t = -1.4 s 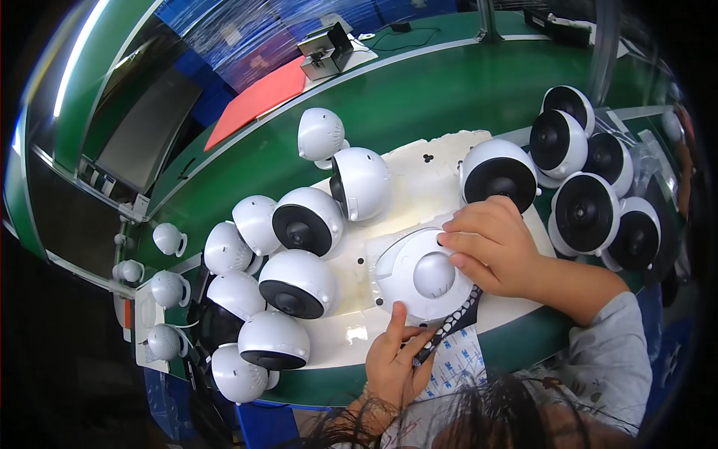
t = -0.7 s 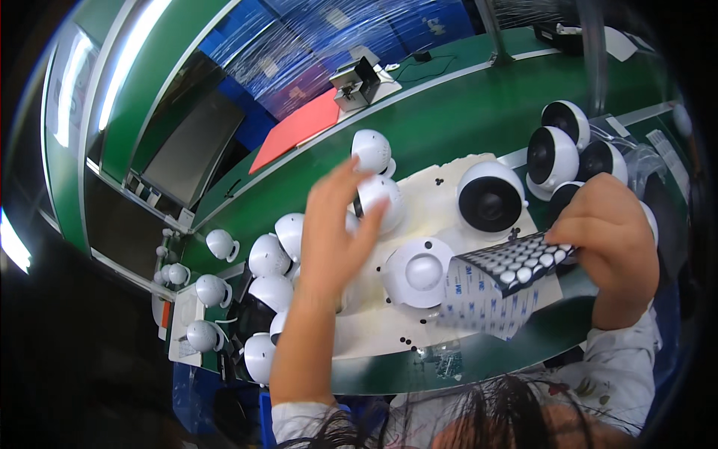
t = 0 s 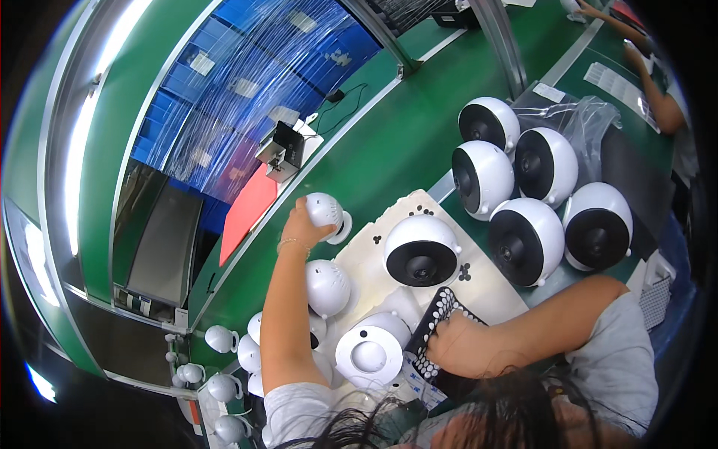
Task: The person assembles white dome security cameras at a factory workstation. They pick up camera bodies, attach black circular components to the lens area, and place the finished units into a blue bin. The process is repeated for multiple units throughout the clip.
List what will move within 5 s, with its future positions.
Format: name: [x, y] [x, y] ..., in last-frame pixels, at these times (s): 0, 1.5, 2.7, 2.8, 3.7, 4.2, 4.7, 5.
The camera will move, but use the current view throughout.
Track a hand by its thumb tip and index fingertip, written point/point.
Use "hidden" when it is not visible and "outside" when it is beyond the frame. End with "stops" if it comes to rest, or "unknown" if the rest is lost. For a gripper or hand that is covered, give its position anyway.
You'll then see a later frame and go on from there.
white dome camera: [323, 216] outside outside stops
white dome camera: [302, 369] [302, 369] [302, 369] [302, 369] [302, 369] [302, 369] [303, 365] [261, 414]
sheet of black adhesive pads: [435, 342] [444, 367] stops
left hand: [332, 232]/[304, 199] outside outside outside [416, 448]/outside outside/[302, 448] [333, 368]/[282, 349] [305, 427]/[223, 415]
right hand: [448, 354]/[447, 348] [495, 270]/[493, 255] [398, 389]/[383, 386] [400, 388]/[385, 386] [388, 386]/[369, 384] [368, 372]/[332, 337] [302, 281]/[316, 243] [303, 271]/[315, 236]

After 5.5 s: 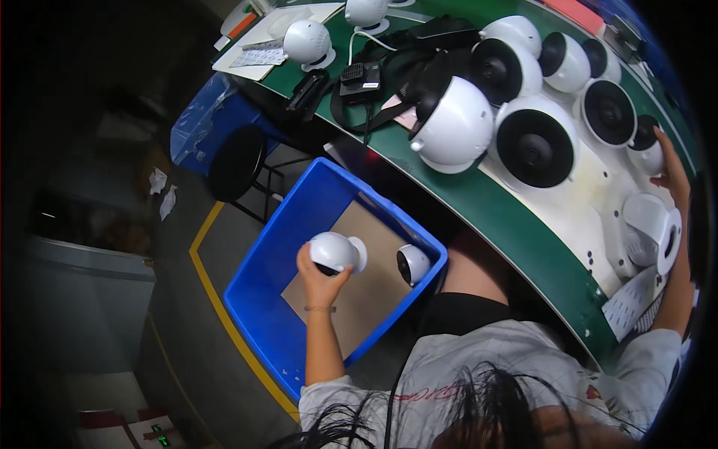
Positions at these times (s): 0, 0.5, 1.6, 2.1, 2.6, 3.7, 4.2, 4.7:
white dome camera: [334, 254] [383, 238] hidden [381, 237] stops
white dome camera: [647, 144] [654, 152] [465, 307] [357, 292] [395, 284] hidden hidden [391, 286]
white dome camera: [600, 58] [600, 58] [600, 58] [600, 58] [600, 58] hidden [388, 280] [353, 264]
left hand: [350, 269]/[308, 242] [392, 259]/[381, 226] [399, 289]/[390, 245] [352, 273]/[350, 277] [384, 269]/[393, 277] [387, 244]/[388, 225] [342, 296]/[366, 261] [338, 248]/[348, 254]
right hand: [659, 130]/[657, 132] [666, 140]/[662, 148] [445, 343]/[422, 330] [633, 354]/[660, 278] unknown

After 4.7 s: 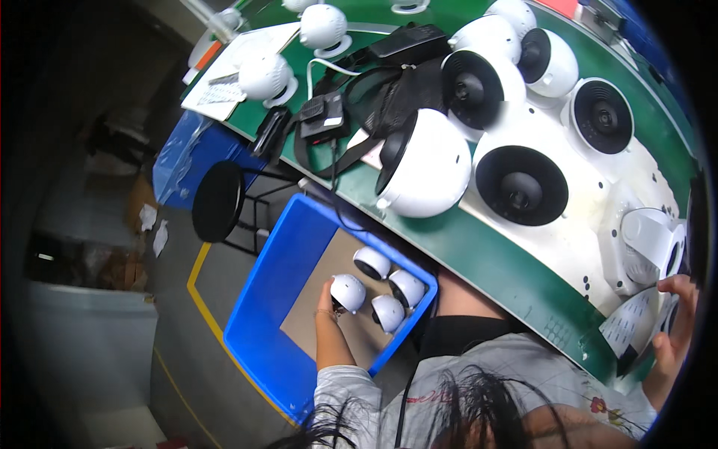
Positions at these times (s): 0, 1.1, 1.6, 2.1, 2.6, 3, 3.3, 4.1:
white dome camera: [423, 163] [440, 163] [318, 209] [294, 303] [306, 300] [311, 292] [314, 286] [330, 267]
white dome camera: [510, 17] [557, 41] [576, 12] [451, 115] [320, 237] [337, 245] stops
left hand: [329, 279]/[341, 283] [437, 215]/[410, 127] [381, 245]/[289, 198] [309, 300]/[275, 301] [324, 297]/[293, 300] [331, 290]/[300, 291] [333, 285]/[303, 285] [325, 274]/[303, 281]

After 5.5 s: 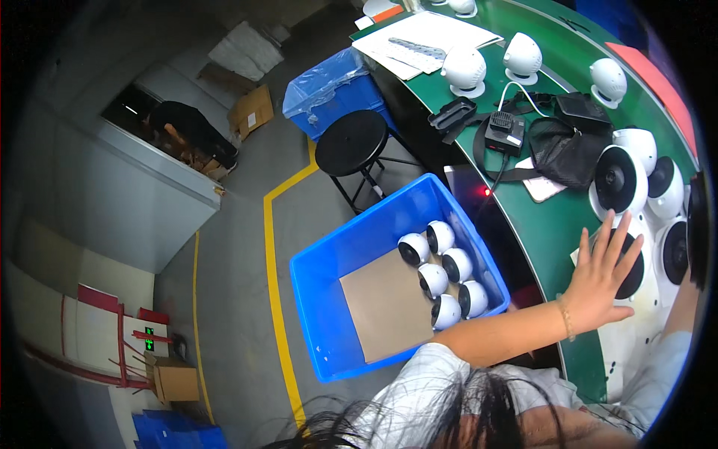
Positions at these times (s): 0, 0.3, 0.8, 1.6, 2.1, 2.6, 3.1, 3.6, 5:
white dome camera: [624, 260] [616, 252] [545, 308] [369, 296] [394, 313] [394, 335] hidden hidden [390, 334]
white dome camera: hidden hidden hidden [414, 311] [419, 326] hidden hidden hidden [417, 324]
white dome camera: [619, 180] [619, 180] [619, 180] [619, 180] [619, 180] [619, 180] [619, 180] [622, 182] [410, 290]
left hand: [619, 312]/[637, 236] [625, 295]/[637, 225] [550, 339]/[515, 274] [384, 311]/[367, 285] [403, 332]/[390, 304] [401, 333]/[394, 314] [384, 257]/[374, 243] [626, 207]/[610, 132] [419, 304]/[400, 278]

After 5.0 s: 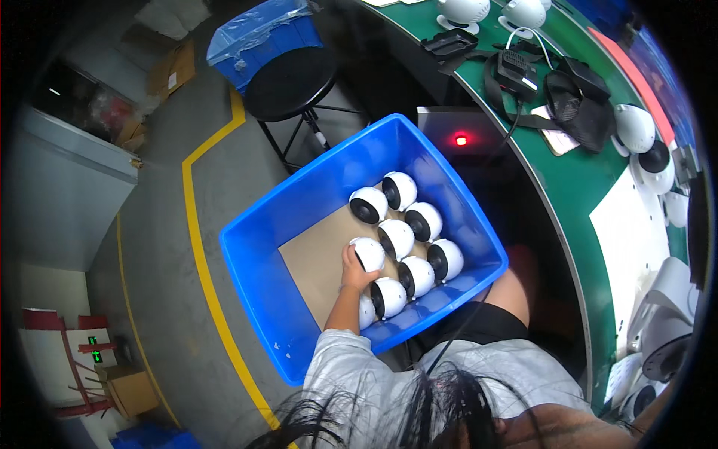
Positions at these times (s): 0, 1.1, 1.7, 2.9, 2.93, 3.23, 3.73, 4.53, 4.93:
white dome camera: hidden [322, 265] hidden hidden hidden hidden [331, 279] stops
white dome camera: [676, 208] [676, 208] [676, 208] [625, 212] [617, 215] [519, 248] [313, 298] [325, 333] hidden
left hand: [378, 272]/[353, 244] [324, 254]/[314, 246] [361, 219]/[347, 208] [627, 312]/[611, 206] [620, 317]/[603, 207] [484, 280]/[486, 219] [307, 288]/[287, 281] [323, 328]/[308, 324] [323, 267]/[312, 255]

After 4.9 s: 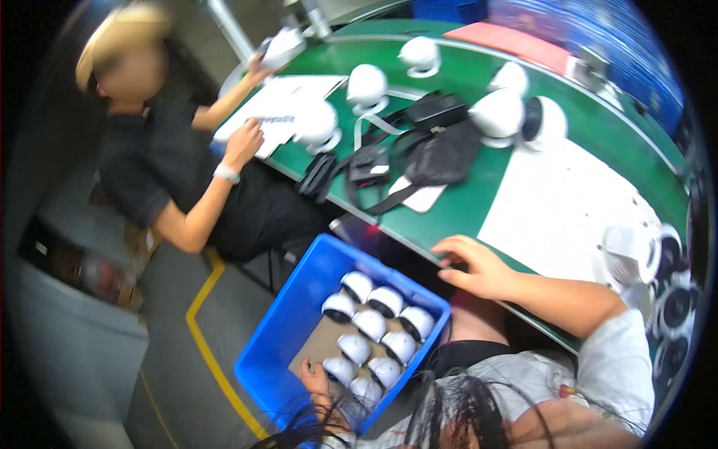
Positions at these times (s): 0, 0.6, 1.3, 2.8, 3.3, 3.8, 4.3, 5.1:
white dome camera: [497, 114] [497, 114] [489, 90] [323, 386] [312, 377] [312, 377] [312, 377] hidden
white dome camera: [509, 81] [509, 81] [544, 100] [357, 274] [352, 299] [310, 332] [327, 336] [361, 334]
left hand: [322, 363]/[311, 357] [489, 186]/[484, 145] [497, 119]/[475, 72] [338, 389]/[308, 388] [338, 348]/[314, 321] [303, 326]/[294, 332] [316, 325]/[315, 331] [462, 258]/[440, 219]
right hand: [449, 272]/[439, 247] [535, 61]/[555, 50] [540, 83]/[560, 84] [373, 295]/[363, 235] [376, 334]/[348, 286] [371, 325]/[344, 290] [369, 314]/[347, 290] [467, 74]/[462, 51]

